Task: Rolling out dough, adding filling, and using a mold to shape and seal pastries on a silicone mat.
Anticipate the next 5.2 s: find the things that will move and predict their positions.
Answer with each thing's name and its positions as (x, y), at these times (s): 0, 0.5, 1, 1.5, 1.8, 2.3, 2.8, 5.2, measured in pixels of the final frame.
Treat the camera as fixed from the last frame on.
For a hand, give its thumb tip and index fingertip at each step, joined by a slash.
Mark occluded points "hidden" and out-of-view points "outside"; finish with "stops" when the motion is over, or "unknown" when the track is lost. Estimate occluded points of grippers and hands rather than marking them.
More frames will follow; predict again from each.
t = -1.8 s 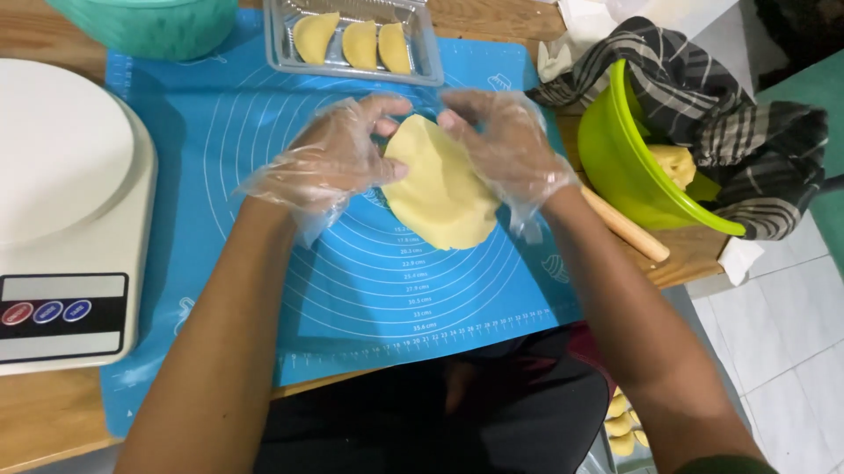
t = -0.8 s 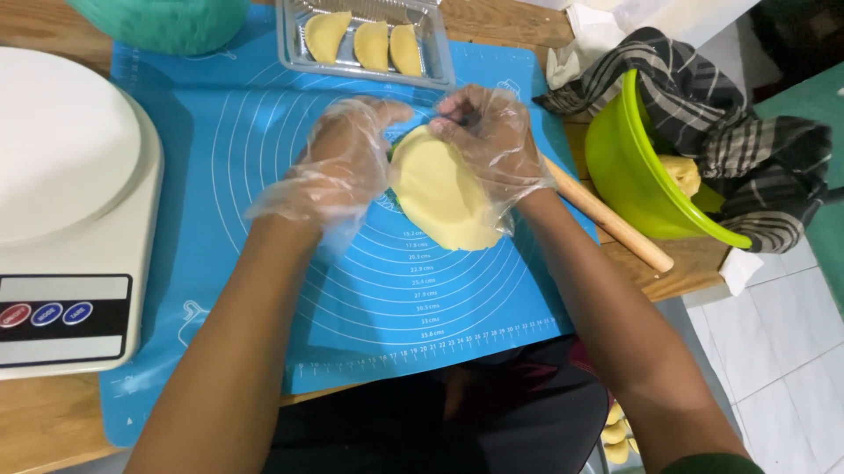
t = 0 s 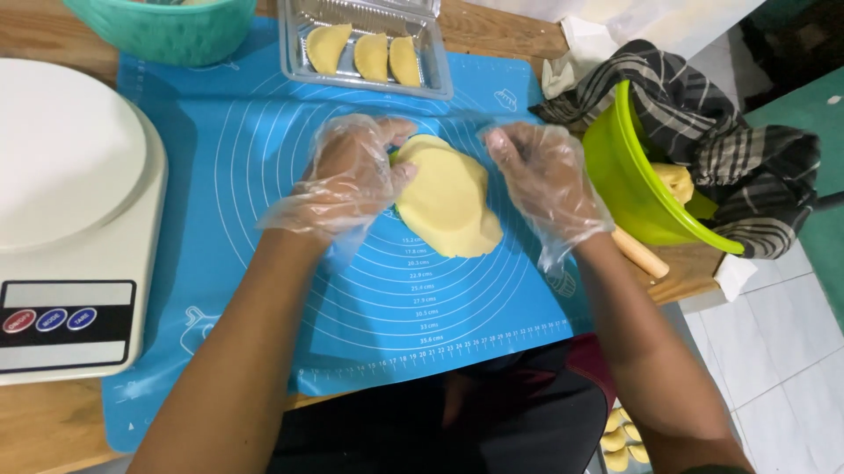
flat dough wrapper: (444, 196) (454, 195) (459, 208) (470, 178) (460, 146) (420, 139) (395, 214) (360, 79)
lime green pastry mold: (396, 158) (400, 154) (411, 233) hidden hidden hidden hidden hidden
teal bowl of filling: (161, 24) (161, 24) (161, 24) (161, 24) (161, 24) (161, 24) (161, 24) outside
metal spoon: hidden outside outside outside outside outside outside (250, 37)
left hand: (406, 164)/(414, 129) (411, 157)/(392, 125) (419, 160)/(416, 163) (420, 120)/(422, 131) (390, 105)/(397, 121) (382, 109)/(387, 119) (353, 172)/(341, 173) (261, 104)/(290, 92)
right hand: (485, 134)/(484, 153) (515, 159)/(492, 174) (500, 165)/(485, 188) (554, 158)/(514, 157) (617, 152)/(573, 150) outside outside (324, 65)/(296, 43)

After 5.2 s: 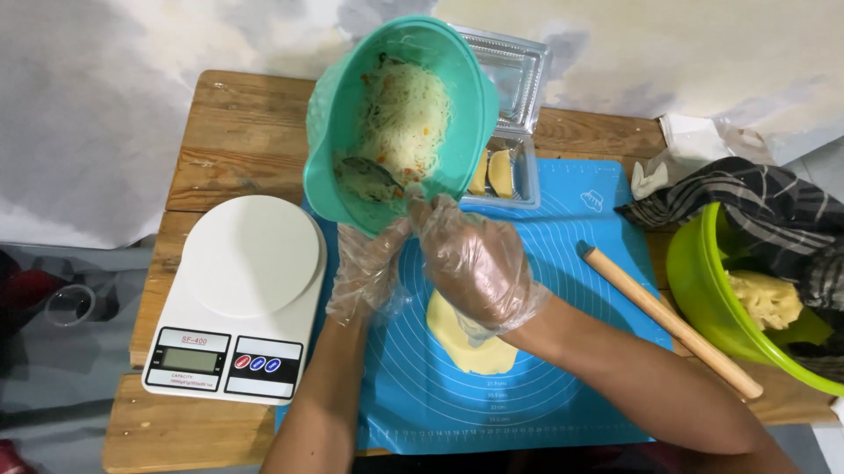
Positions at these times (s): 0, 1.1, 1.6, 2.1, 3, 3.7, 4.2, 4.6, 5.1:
teal bowl of filling: (402, 125) (402, 129) (394, 121) (386, 116) (378, 115) (369, 110) (347, 113) (323, 141) (318, 164)
metal spoon: (388, 182) (397, 163) (403, 154) (414, 149) (358, 182) (385, 137) (429, 152) (492, 269) (521, 319)
spoonful of noodle filling: hidden hidden hidden hidden hidden (344, 111) (385, 131) (453, 250) (489, 303)
left hand: (384, 205)/(408, 207) (424, 208)/(350, 163) (408, 203)/(348, 165) (395, 189)/(362, 169) (396, 202)/(373, 202) (378, 195)/(353, 201) (364, 203)/(301, 158) (350, 204)/(308, 171) (350, 208)/(311, 182)
right hand: (437, 218)/(421, 205) (441, 175)/(421, 172) (434, 172)/(415, 161) (487, 195)/(433, 164) (411, 219)/(375, 197) (429, 159)/(406, 144) (480, 176)/(452, 164) (552, 294)/(517, 275) (564, 351)/(537, 326)

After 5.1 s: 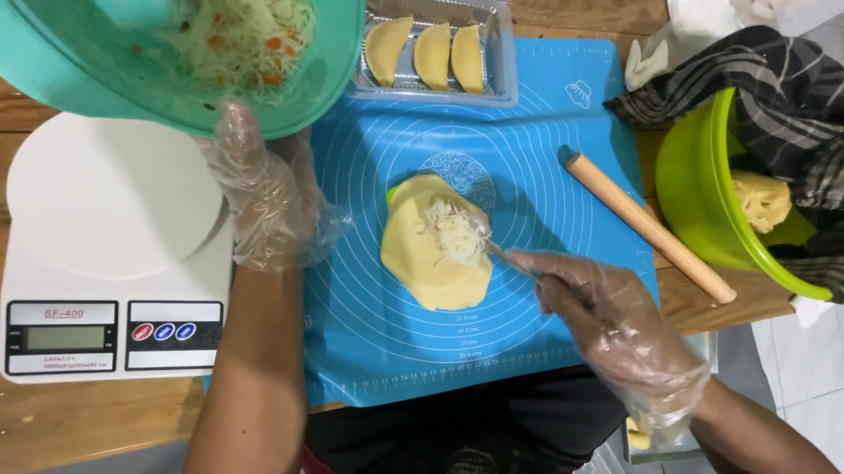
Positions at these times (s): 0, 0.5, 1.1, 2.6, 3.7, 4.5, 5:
teal bowl of filling: (191, 46) (193, 50) (180, 49) (217, 28) (176, 15) stops
metal spoon: (493, 248) (480, 235) (496, 218) outside stops
spoonful of noodle filling: (455, 233) (442, 232) (435, 245) (424, 245) (438, 240) stops
left hand: (243, 114)/(194, 78) (228, 116)/(189, 73) (227, 114)/(162, 56) (178, 37)/(167, 74) (238, 79)/(223, 73) (385, 335)/(355, 276) (408, 338)/(365, 278)
right hand: (545, 287)/(512, 257) (553, 281)/(560, 290) (563, 276)/(521, 237) (445, 252)/(411, 237) (482, 277)/(466, 276) (493, 268)/(458, 220) (521, 275)/(484, 230)

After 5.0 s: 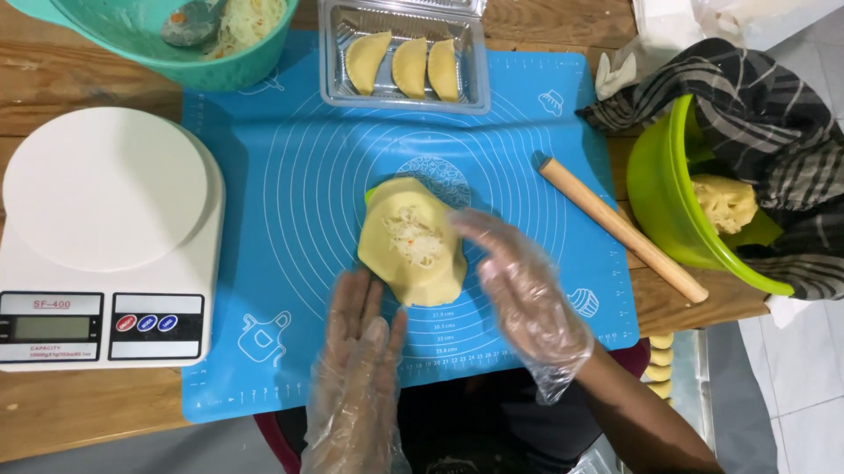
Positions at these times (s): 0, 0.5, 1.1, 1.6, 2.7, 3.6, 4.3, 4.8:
flat dough wrapper: (411, 242) (411, 242) (426, 244) (415, 261) (435, 263) (429, 258) stops
spoonful of noodle filling: (414, 237) (414, 237) (425, 240) (416, 260) (436, 260) stops
left hand: (377, 320)/(344, 270) (370, 299)/(346, 252) (390, 184)/(378, 159) (391, 209)/(394, 232) (391, 241)/(389, 238) (380, 254)/(380, 250) (386, 260)/(381, 255) (380, 257)/(378, 250)
right hand: (483, 260)/(450, 219) (477, 203)/(443, 193) (511, 289)/(496, 249) (499, 315)/(486, 271) (494, 295)/(484, 238) (493, 285)/(479, 244) (471, 293)/(461, 245) (523, 273)/(497, 239)

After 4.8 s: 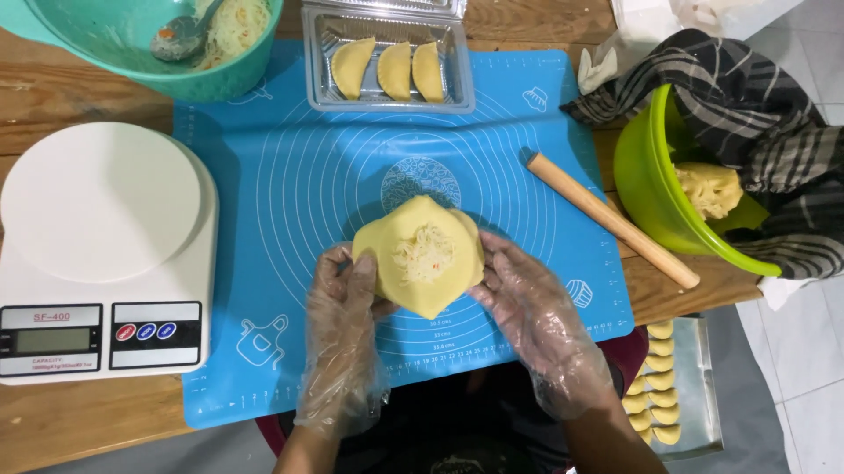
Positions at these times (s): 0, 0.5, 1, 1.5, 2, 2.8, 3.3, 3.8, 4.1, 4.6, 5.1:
flat dough wrapper: (418, 255) (423, 254) (422, 260) (417, 250) (439, 247) (466, 232) (469, 232) (475, 222) (493, 231) (463, 203) (493, 228)
lime green pastry mold: hidden hidden (391, 266) (414, 277) (450, 253) (472, 225) (475, 222) (481, 215) (502, 224) (472, 196) (501, 218)
left hand: (364, 256)/(363, 250) (382, 257)/(368, 249) (415, 281)/(403, 257) (426, 287)/(390, 231) (469, 262)/(436, 207) (492, 240)/(458, 211) (491, 238)/(464, 215) (490, 236)/(465, 217) (501, 242)/(481, 225) (480, 218)/(459, 206) (503, 251)/(486, 215)
right hand: (504, 266)/(480, 235) (474, 278)/(485, 221) (460, 279)/(446, 237) (456, 273)/(446, 245) (442, 204)/(440, 211) (502, 130)/(458, 192) (508, 145)/(470, 200) (508, 130)/(469, 183) (516, 166)/(480, 202) (540, 109)/(458, 156) (540, 133)/(489, 189)

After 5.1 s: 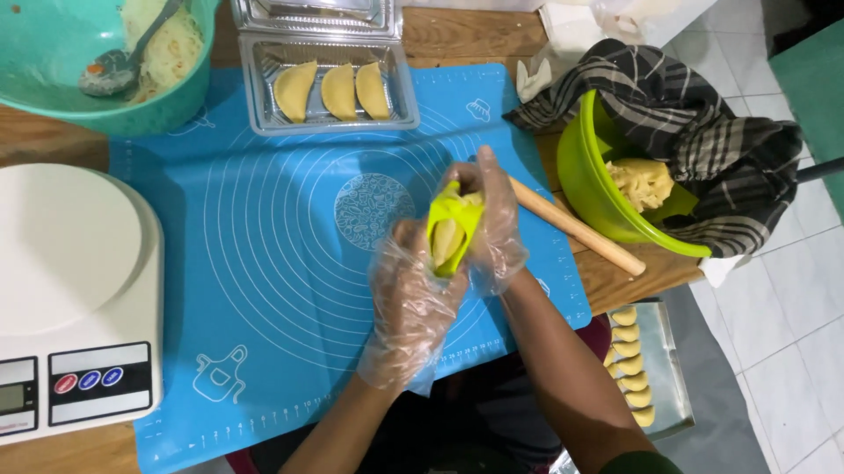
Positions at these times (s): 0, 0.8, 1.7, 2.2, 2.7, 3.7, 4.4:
flat dough wrapper: (447, 238) (414, 200) (411, 202) hidden hidden (407, 201) (413, 207)
lime green pastry mold: (454, 228) (427, 195) (431, 194) (402, 166) (365, 146) (414, 191) (418, 198)
strip of excess dough: hidden (434, 166) (455, 174) (453, 199) (440, 254) hidden hidden
left hand: (460, 259)/(439, 226) (439, 212)/(415, 186) (433, 215)/(420, 184) (421, 205)/(406, 174) (398, 166)/(378, 152) (428, 214)/(401, 201) (434, 224)/(405, 211)
right hand: (480, 144)/(440, 201) (435, 188)/(428, 150) (463, 155)/(459, 166) (451, 173)/(451, 189) (439, 249)/(440, 236) (449, 114)/(415, 166) (430, 123)/(396, 181)

